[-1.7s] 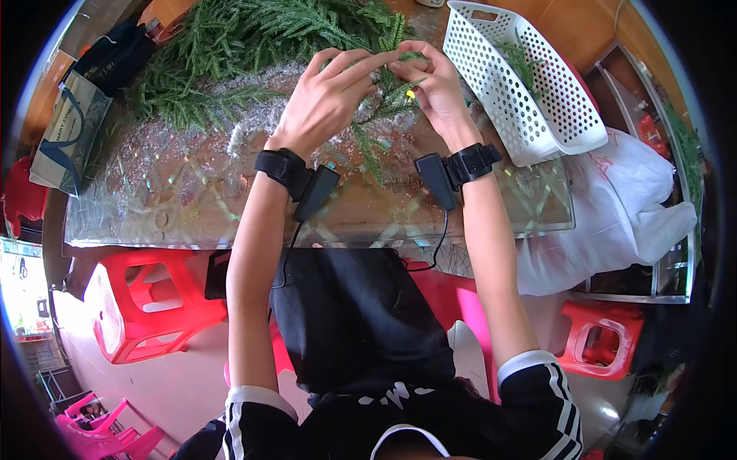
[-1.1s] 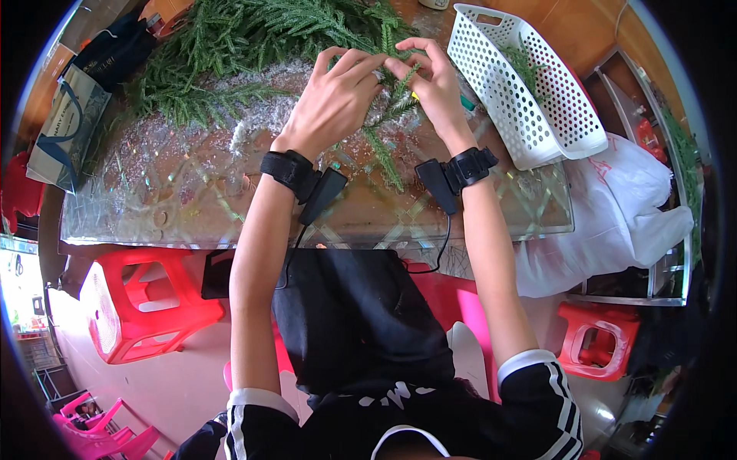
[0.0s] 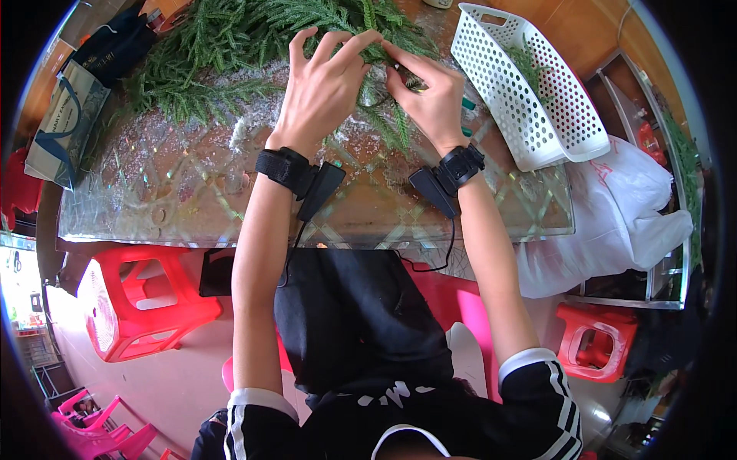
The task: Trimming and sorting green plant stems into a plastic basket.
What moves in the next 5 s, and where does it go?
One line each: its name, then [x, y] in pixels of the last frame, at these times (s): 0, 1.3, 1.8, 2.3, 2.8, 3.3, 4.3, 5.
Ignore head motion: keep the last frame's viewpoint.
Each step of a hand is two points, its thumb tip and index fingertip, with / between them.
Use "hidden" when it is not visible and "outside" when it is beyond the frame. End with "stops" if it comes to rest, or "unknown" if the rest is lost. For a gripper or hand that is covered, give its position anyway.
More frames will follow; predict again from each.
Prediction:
green conifer sprig: [378, 83] [380, 89] [383, 86] [394, 92] [374, 84] [382, 86] [366, 89] [378, 85]
left hand: [363, 68]/[355, 67] [369, 72]/[357, 70] [366, 80]/[381, 62] [369, 84]/[407, 65] [352, 68]/[372, 53] [362, 77]/[389, 60] [372, 65]/[360, 74] [378, 69]/[370, 64]
right hand: [390, 71]/[386, 46] [399, 69]/[382, 69] [393, 67]/[391, 80] [417, 58]/[411, 47] [393, 68]/[386, 54] [393, 75]/[392, 47] [385, 88]/[385, 54] [388, 75]/[386, 56]

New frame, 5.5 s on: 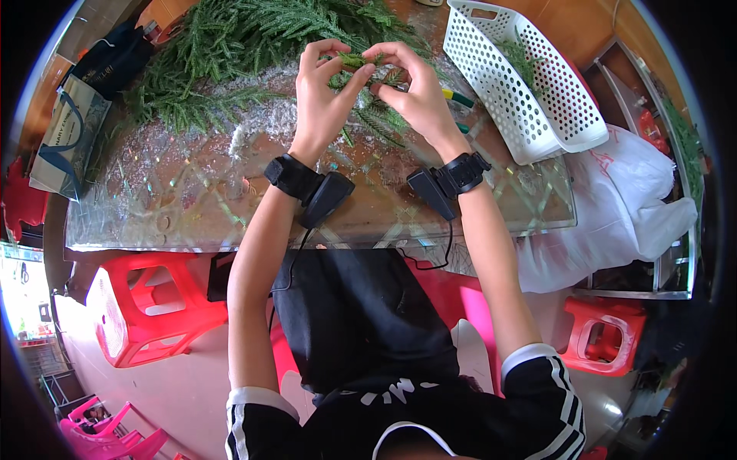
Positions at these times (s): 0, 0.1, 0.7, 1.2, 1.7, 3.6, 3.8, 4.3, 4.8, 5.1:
left hand: [372, 71]/[351, 75] [371, 71]/[351, 74] [366, 68]/[352, 67] [376, 79]/[368, 70] [366, 81]/[363, 67] [356, 80]/[355, 74] [356, 79]/[353, 75] [368, 82]/[356, 78] [369, 81]/[365, 75] [360, 76]/[359, 68]
right hand: [377, 86]/[366, 55] [378, 84]/[373, 54] [377, 86]/[376, 76] [390, 70]/[389, 62] [385, 76]/[384, 66] [374, 83]/[373, 67] [374, 82]/[369, 68] unknown

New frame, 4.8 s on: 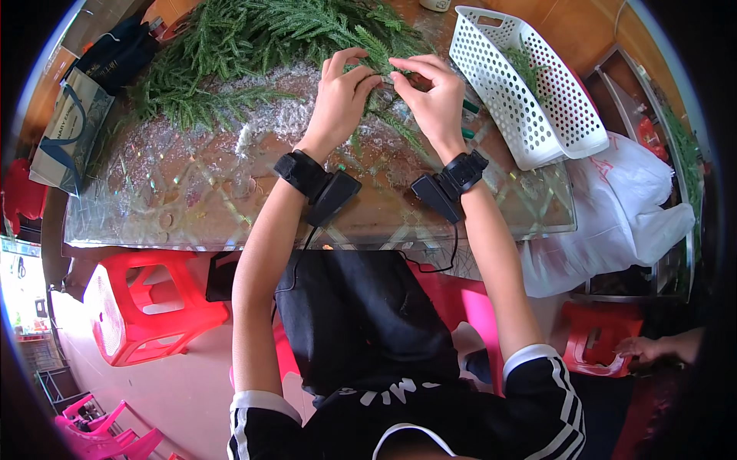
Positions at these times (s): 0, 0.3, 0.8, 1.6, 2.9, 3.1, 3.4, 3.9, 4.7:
green conifer sprig: [380, 90] [377, 85] [376, 97] [383, 104] [377, 100] [371, 88] [368, 84] [377, 86] [374, 88]
left hand: [378, 84]/[375, 79] [371, 79]/[369, 71] [370, 80]/[372, 72] [369, 91]/[403, 73] [366, 91]/[375, 75] [372, 78]/[370, 76] [359, 68]/[361, 90] [377, 68]/[375, 81] [371, 79]/[361, 74]
right hand: [396, 75]/[394, 60] [393, 74]/[389, 61] [395, 85]/[389, 83] [392, 83]/[381, 85] [393, 94]/[386, 80] [389, 88]/[384, 73] [386, 84]/[379, 75] [392, 83]/[391, 71] [382, 87]/[391, 73]

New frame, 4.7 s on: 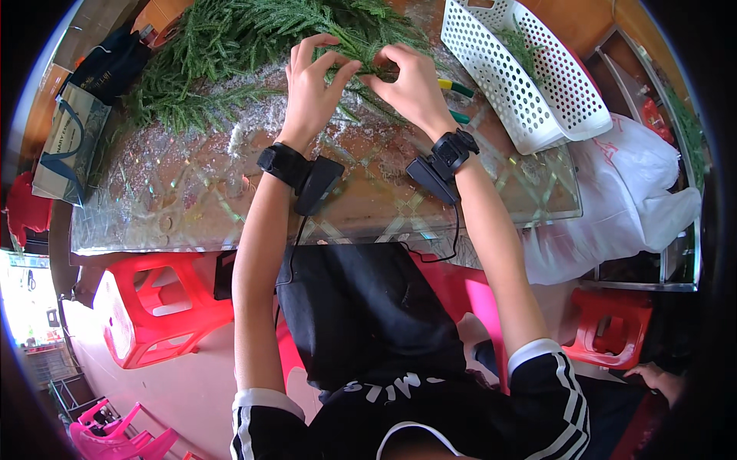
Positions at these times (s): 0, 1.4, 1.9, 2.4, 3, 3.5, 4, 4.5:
green conifer sprig: [362, 78] [364, 76] [370, 76] [366, 87] [367, 95] [375, 98] [377, 106] [371, 100]
left hand: [358, 69]/[348, 64] [359, 59]/[367, 72] [367, 68]/[365, 77] [364, 70]/[353, 67] [360, 77]/[365, 63] [358, 93]/[383, 65] [359, 100]/[384, 68] [355, 94]/[372, 65]
right hand: [370, 77]/[379, 62] [382, 70]/[377, 53] [381, 67]/[378, 54] [375, 70]/[370, 72] [381, 73]/[374, 78] [377, 77]/[371, 79] [378, 89]/[373, 89] [385, 86]/[372, 78]

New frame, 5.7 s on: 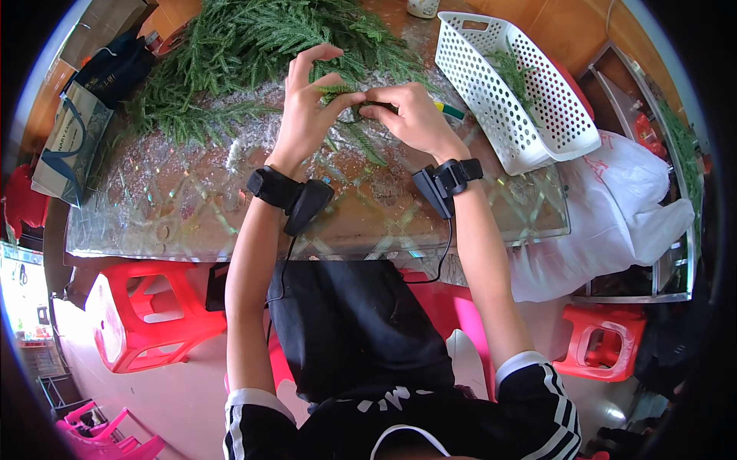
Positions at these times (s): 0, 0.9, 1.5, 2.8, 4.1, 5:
green conifer sprig: [355, 115] [353, 114] [352, 109] [358, 102] [352, 91] [356, 91]
left hand: [359, 101]/[347, 89] [350, 90]/[353, 97] [348, 87]/[354, 98] [360, 102]/[344, 87] [337, 79]/[326, 74] [344, 82]/[343, 70]
right hand: [366, 114]/[362, 104] [363, 108]/[368, 103] [364, 108]/[365, 100] [370, 101]/[369, 86] [386, 74]/[384, 76] [376, 87]/[379, 80]

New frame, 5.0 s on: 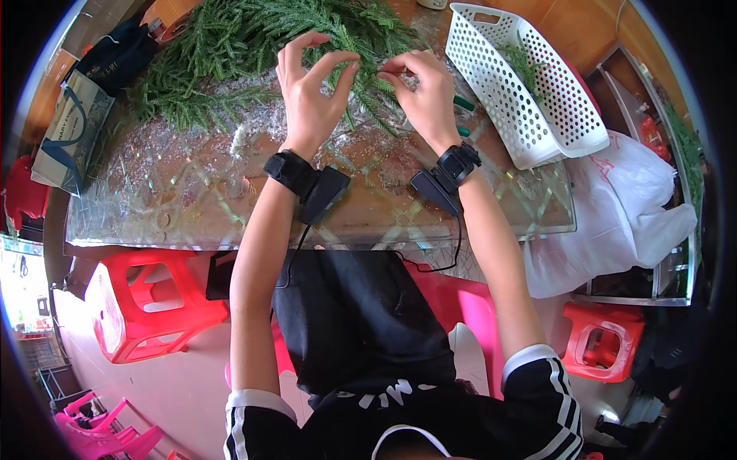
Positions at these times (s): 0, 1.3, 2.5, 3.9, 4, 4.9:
green conifer sprig: [366, 78] [350, 68] hidden [367, 72] stops
yellow and green pruning shears: [440, 101] [424, 96] [425, 65] [420, 64] stops
left hand: [354, 69]/[354, 56] [332, 61]/[324, 54] unknown
right hand: [387, 75]/[390, 68] [406, 101]/[413, 91] [434, 49]/[432, 45] [404, 72]/[417, 57] stops

